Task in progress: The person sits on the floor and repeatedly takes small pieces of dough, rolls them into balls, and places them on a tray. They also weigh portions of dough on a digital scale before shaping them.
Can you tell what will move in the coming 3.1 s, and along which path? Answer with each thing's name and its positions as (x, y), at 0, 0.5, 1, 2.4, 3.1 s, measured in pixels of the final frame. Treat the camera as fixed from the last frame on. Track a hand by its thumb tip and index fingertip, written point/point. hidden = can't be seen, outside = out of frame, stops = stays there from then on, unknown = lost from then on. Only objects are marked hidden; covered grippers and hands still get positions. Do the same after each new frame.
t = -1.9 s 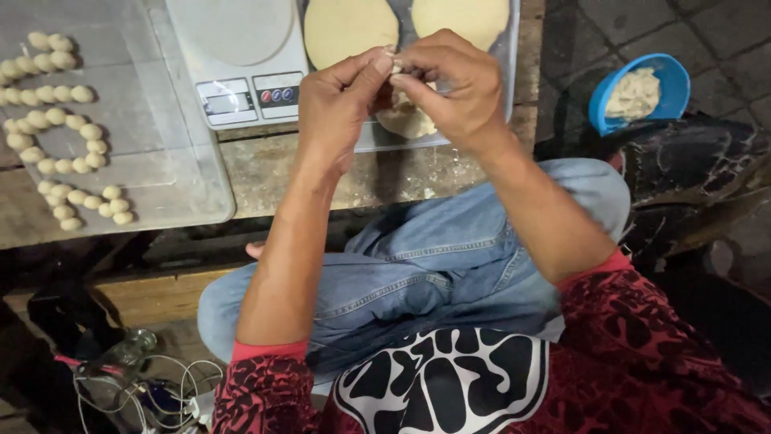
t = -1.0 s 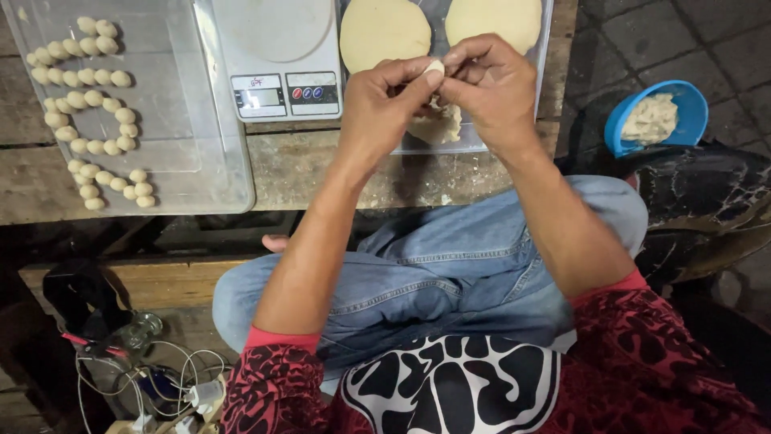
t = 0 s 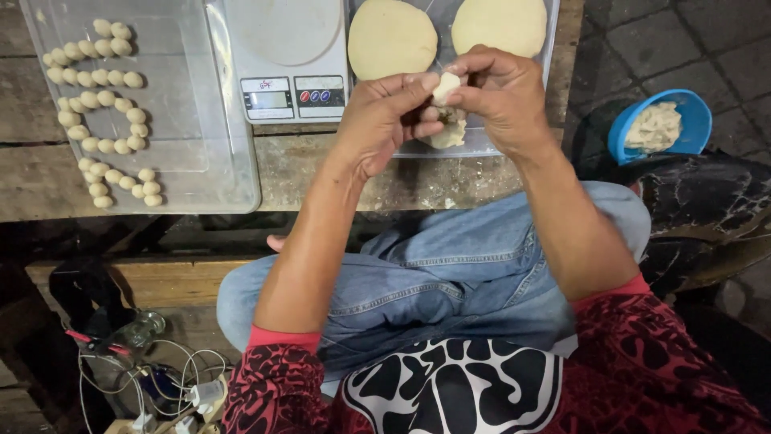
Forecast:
small dough ball: (446, 87) (432, 76) (446, 82) (430, 69) (446, 78)
left hand: (434, 82)/(442, 85) (433, 79)/(425, 61) (438, 70)/(447, 88) (436, 79)/(431, 53) (416, 67)/(427, 42)
right hand: (444, 94)/(453, 67) (437, 91)/(449, 62) (440, 84)/(454, 76) (441, 83)/(451, 62) (450, 76)/(461, 63)

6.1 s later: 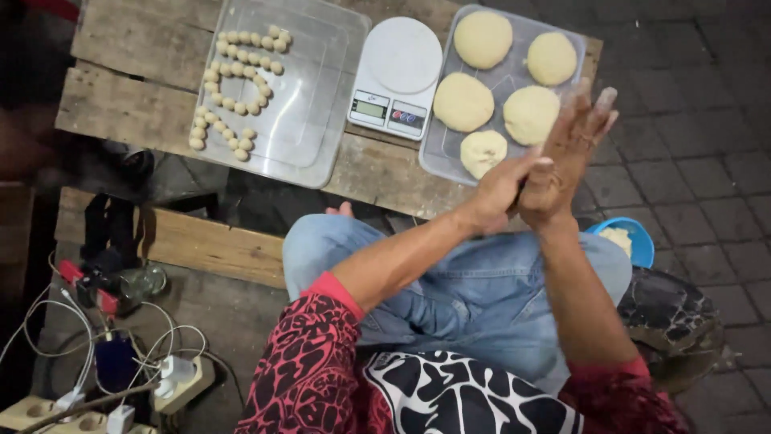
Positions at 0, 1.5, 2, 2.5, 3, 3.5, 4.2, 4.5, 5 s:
small irregular dough piece: hidden hidden hidden hidden hidden hidden hidden (497, 154) (518, 150)
left hand: (534, 163)/(543, 156) (249, 18)/(245, 16) (252, 29)/(257, 27) (253, 31)/(259, 29) (234, 31)/(243, 12) (470, 142)/(472, 147) (474, 156)/(478, 148) (481, 162)/(486, 148) (479, 161)/(484, 147)
right hand: (528, 165)/(554, 108) (541, 142)/(549, 123) (536, 139)/(536, 128) (533, 136)/(532, 128) (529, 141)/(529, 135) (488, 168)/(492, 152) (485, 161)/(488, 150) (491, 156)/(497, 148) (526, 149)/(528, 140)

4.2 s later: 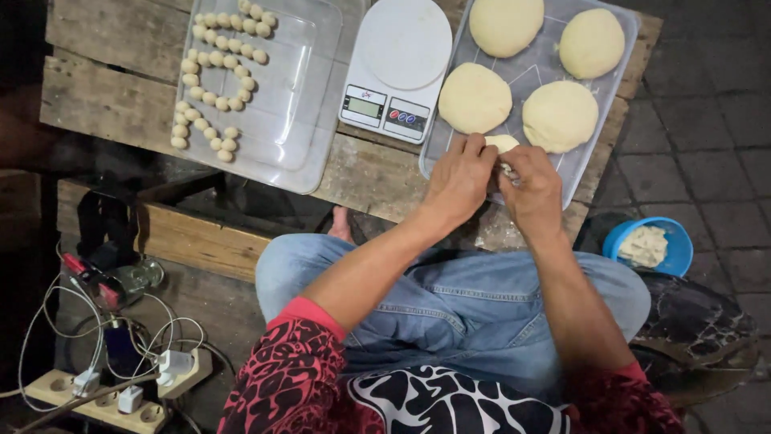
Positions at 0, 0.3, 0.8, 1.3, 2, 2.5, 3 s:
small irregular dough piece: hidden (513, 162) (537, 161) (531, 154) (504, 127) (409, 50) (407, 42)
left hand: (484, 166)/(490, 156) (492, 173)/(499, 156) (490, 171)/(497, 154) (513, 163)/(515, 155) (511, 136)/(502, 115) (393, 67)/(402, 49) (394, 66)/(401, 27)
right hand: (496, 171)/(500, 161) (505, 165)/(513, 156) (546, 161)/(551, 149) (534, 153)/(548, 144) (557, 165)/(542, 118) (559, 140)/(551, 128) (543, 143)/(540, 133)

